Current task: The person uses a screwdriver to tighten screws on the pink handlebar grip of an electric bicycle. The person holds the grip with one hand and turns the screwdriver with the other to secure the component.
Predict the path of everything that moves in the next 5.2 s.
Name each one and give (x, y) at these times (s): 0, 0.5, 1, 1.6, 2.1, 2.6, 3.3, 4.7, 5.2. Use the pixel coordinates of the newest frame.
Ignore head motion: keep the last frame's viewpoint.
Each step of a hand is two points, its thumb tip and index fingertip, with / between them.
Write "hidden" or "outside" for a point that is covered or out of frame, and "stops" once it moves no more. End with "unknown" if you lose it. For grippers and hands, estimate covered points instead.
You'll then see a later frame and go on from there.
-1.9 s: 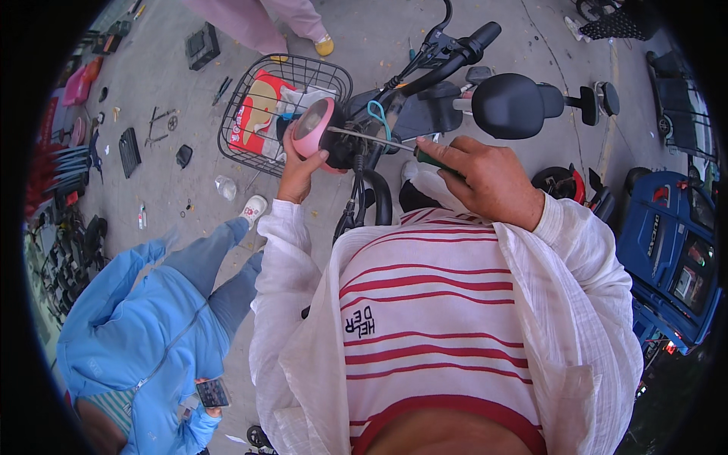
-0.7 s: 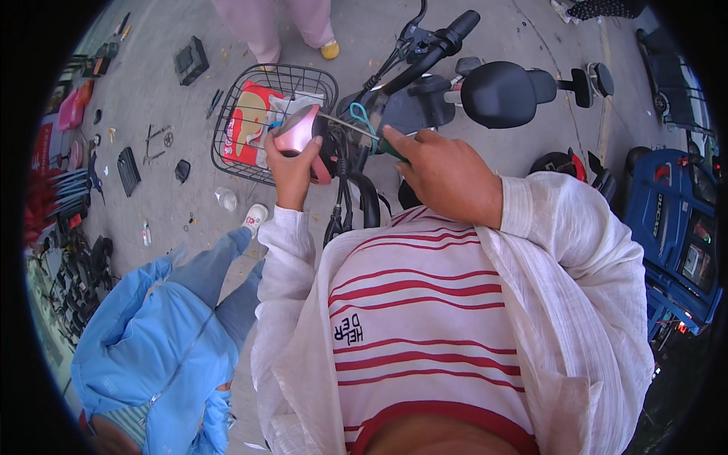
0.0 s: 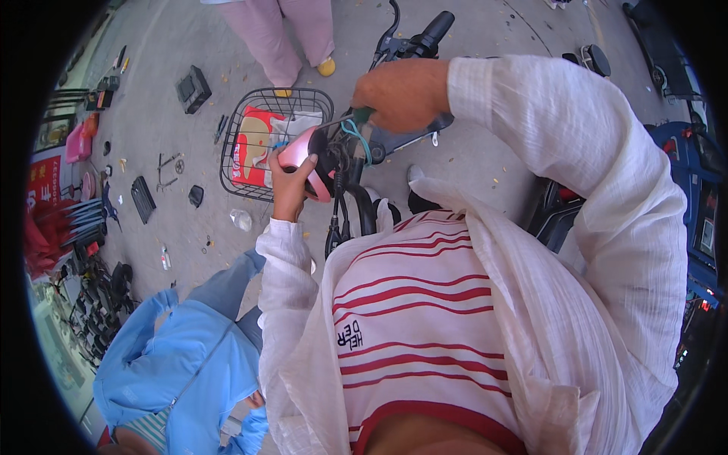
green-handled screwdriver: (346, 118) (348, 102) (378, 119) (292, 93) (288, 111) (284, 191) (286, 180) (450, 172) (445, 236)
pink and black headlight housing: (305, 155) (307, 151) (308, 145) (302, 130) (312, 150) (304, 131) (307, 132) (299, 149) (320, 113)
left hand: (313, 156)/(289, 148) (312, 161)/(285, 139) (312, 161)/(285, 133) (323, 145)/(277, 116) (287, 178)/(290, 167) (292, 175)/(299, 154) (301, 172)/(299, 151) (304, 179)/(311, 163) (308, 138)/(287, 115)
right hand: (382, 119)/(380, 114) (375, 91)/(373, 87) (425, 115)/(400, 101) (313, 134)/(321, 119) (311, 129)/(318, 118) (318, 180)/(306, 160) (319, 170)/(312, 150) (450, 209)/(453, 209) (435, 261)/(436, 262)

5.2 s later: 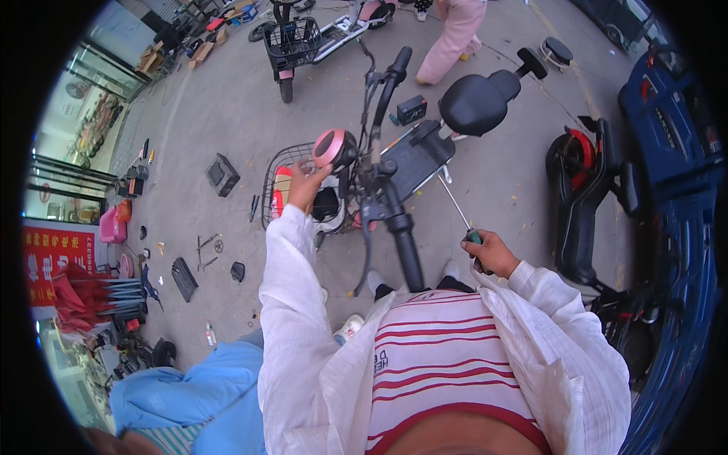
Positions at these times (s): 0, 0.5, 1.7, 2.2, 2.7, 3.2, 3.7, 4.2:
green-handled screwdriver: (464, 220) (438, 256) (322, 224) (320, 216) (320, 217) (318, 217) (320, 215) (313, 219)
pink and black headlight housing: (334, 149) (329, 166) (329, 158) (334, 157) stops
left hand: (329, 167)/(309, 159) (336, 169)/(326, 137) (332, 141)/(338, 137) (337, 140)/(339, 137) (340, 139)/(345, 141) (337, 165)/(342, 139) (337, 160)/(341, 142) (335, 158)/(340, 142)
right hand: (462, 245)/(464, 248) (442, 283)/(446, 277) (323, 260)/(332, 237) (321, 254)/(329, 228) (319, 255)/(328, 228) (311, 245)/(326, 236) (313, 255)/(330, 226) (300, 245)/(320, 230)

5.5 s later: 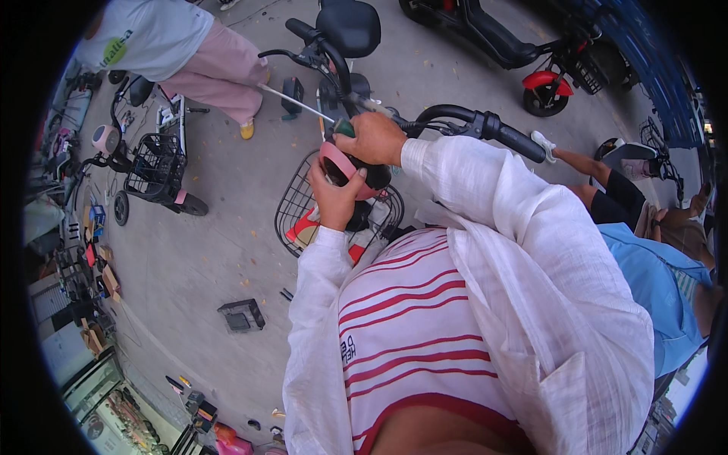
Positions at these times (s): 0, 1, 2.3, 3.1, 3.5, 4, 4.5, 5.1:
green-handled screwdriver: (321, 116) (340, 101) (439, 206) (442, 198) (437, 198) (436, 196) (423, 183) (420, 203)
left hand: (362, 172)/(320, 156) (318, 150)/(326, 140) (325, 154)/(336, 147) (332, 156)/(322, 148) (331, 152)/(325, 147) (330, 146)/(325, 142) (328, 138)/(328, 131) (328, 138)/(347, 135)
right hand: (338, 141)/(354, 140) (365, 138)/(373, 120) (469, 231)/(453, 202) (470, 217)/(456, 195) (459, 216)/(447, 194) (459, 222)/(449, 193) (456, 189)/(448, 181) (451, 234)/(433, 202)

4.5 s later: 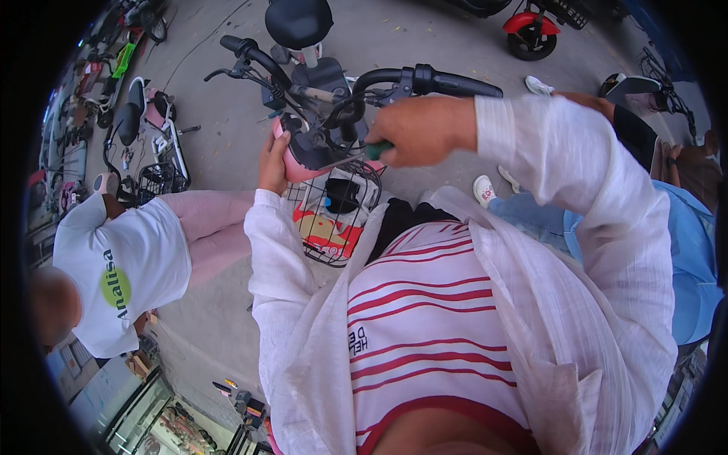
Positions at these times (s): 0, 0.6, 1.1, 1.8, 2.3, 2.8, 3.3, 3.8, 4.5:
green-handled screwdriver: (357, 156) (360, 175) (350, 176) (362, 199) (356, 190) (332, 116) (288, 105) (285, 103) (289, 110)
left hand: (284, 133)/(287, 125) (284, 133)/(303, 125) (284, 139)/(313, 132) (291, 148)/(304, 140) (289, 140)/(292, 129) (289, 131)/(285, 121) (321, 154)/(286, 132) (314, 146)/(285, 132) (316, 158)/(292, 143)
right hand: (390, 153)/(386, 147) (398, 200)/(374, 171) (395, 209)/(362, 178) (381, 215)/(380, 195) (379, 201)/(374, 175) (352, 154)/(364, 139) (292, 124)/(306, 128) (295, 131)/(310, 131) (297, 143)/(314, 137)

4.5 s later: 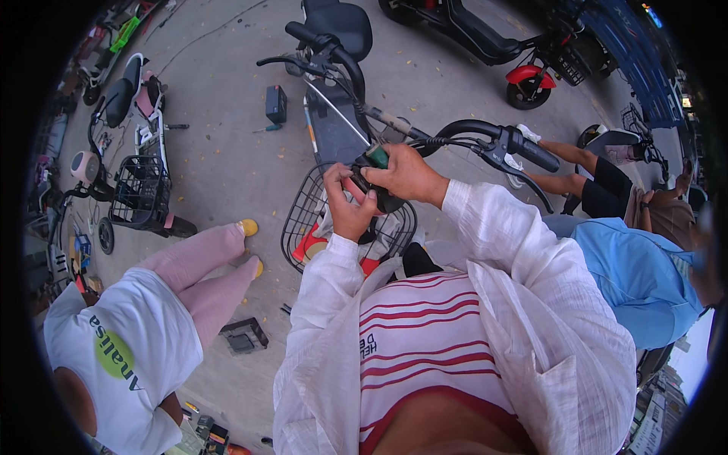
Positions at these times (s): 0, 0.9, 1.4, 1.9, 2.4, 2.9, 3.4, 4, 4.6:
green-handled screwdriver: (357, 132) (408, 130) (410, 172) (413, 182) (399, 185) (417, 188) (428, 200) (427, 199) (415, 193)
left hand: (373, 192)/(347, 170) (351, 191)/(350, 185) (359, 203)/(348, 187) (382, 209)/(342, 177) (391, 217)/(344, 173) (383, 218)/(342, 169) (381, 215)/(349, 169) (380, 215)/(350, 171) (390, 205)/(364, 160)
right hand: (365, 173)/(378, 170) (404, 160)/(404, 166) (412, 211)/(399, 185) (411, 218)/(402, 192) (406, 223)/(397, 198) (439, 221)/(429, 190) (468, 229)/(445, 194) (473, 224)/(447, 190) (443, 230)/(432, 196)

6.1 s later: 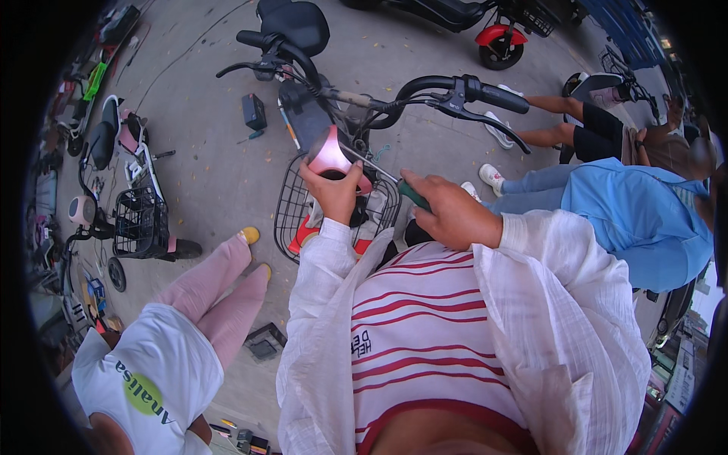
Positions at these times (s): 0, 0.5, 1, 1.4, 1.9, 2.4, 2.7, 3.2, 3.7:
green-handled screwdriver: (389, 177) (370, 172) (372, 165) (369, 143) (372, 157) (370, 159) (378, 154) (374, 142) (384, 173)
right hand: (419, 214)/(405, 176) (392, 211)/(383, 185) (394, 199)/(389, 186) (396, 157)/(408, 161) (396, 181)/(386, 163) (391, 188)/(381, 178) (405, 176)/(391, 169) (401, 160)/(393, 160) (407, 203)/(392, 171)

